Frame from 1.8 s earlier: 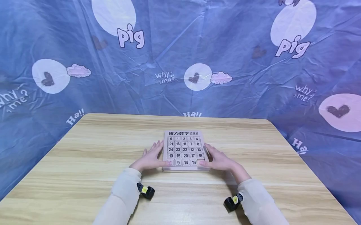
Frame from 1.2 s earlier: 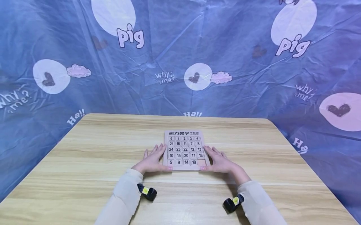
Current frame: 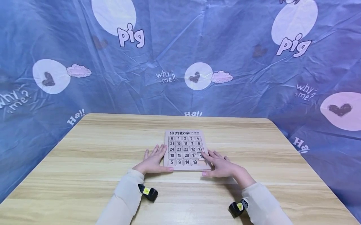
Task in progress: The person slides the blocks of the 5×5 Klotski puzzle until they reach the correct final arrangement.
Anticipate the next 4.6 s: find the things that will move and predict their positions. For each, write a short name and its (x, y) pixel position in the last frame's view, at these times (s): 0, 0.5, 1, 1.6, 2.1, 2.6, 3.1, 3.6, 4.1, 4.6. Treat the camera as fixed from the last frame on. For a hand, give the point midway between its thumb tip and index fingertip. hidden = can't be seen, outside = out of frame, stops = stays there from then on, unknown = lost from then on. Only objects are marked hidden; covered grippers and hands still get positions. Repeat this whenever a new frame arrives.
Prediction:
tile number 10: (172, 156) (172, 156) (172, 156) (172, 156) (172, 156) (175, 156) (177, 156) stops
tile number 15: (179, 156) (179, 156) (179, 156) (179, 156) (179, 156) (182, 156) (184, 156) stops

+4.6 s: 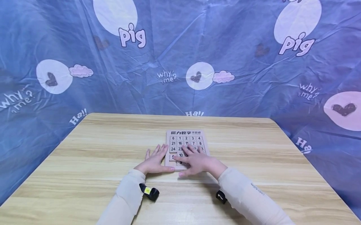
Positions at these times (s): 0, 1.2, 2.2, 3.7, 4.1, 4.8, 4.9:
tile number 18: hidden (204, 162) (198, 162) stops
tile number 17: (199, 156) (199, 156) (199, 156) (202, 157) (203, 159) (204, 162) (203, 162)
tile number 9: (181, 163) (181, 163) (175, 162) stops
tile number 14: (188, 162) (188, 162) (183, 162) stops
tile number 19: (196, 162) (196, 162) (191, 162) stops

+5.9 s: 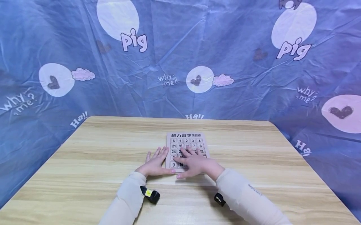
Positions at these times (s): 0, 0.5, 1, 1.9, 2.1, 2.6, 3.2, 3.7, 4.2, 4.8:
tile number 10: (181, 157) (185, 157) (188, 157) hidden hidden hidden hidden (188, 158) stops
tile number 5: (174, 158) (177, 158) (181, 158) stops

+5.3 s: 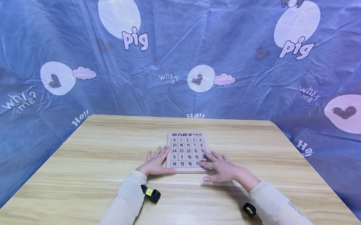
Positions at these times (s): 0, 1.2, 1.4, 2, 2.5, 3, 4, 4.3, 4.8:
tile number 20: (204, 157) (204, 160) (205, 162) (205, 163) (205, 165) hidden hidden hidden hidden
tile number 5: (182, 157) (182, 157) (182, 157) (182, 157) (182, 157) (182, 157) (188, 157) stops
tile number 9: (174, 157) (174, 157) (174, 157) (174, 157) (174, 157) (174, 157) hidden hidden (182, 158)

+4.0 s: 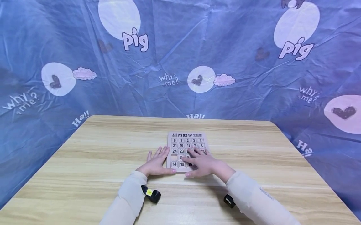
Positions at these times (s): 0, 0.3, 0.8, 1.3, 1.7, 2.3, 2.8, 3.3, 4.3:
tile number 18: (190, 164) (190, 164) (190, 164) (190, 164) (190, 164) (190, 164) (190, 164) (186, 164) (182, 164)
tile number 20: hidden hidden hidden hidden hidden hidden (205, 165) (201, 164) (198, 164)
tile number 17: (197, 164) (197, 164) (197, 164) (197, 164) (197, 164) (197, 164) (197, 164) (194, 164) (190, 164)
tile number 19: (182, 164) (182, 164) (182, 164) (182, 164) (182, 164) (182, 164) (182, 164) (178, 164) (174, 164)

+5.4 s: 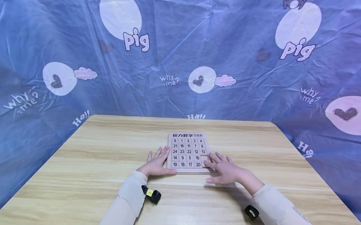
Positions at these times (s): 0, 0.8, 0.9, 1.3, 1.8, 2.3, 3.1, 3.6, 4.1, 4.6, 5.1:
tile number 14: (175, 157) (175, 157) (175, 157) (175, 158) (178, 158) (180, 158) stops
right hand: (209, 173) (198, 167) (193, 166) (178, 169) (181, 169) unknown

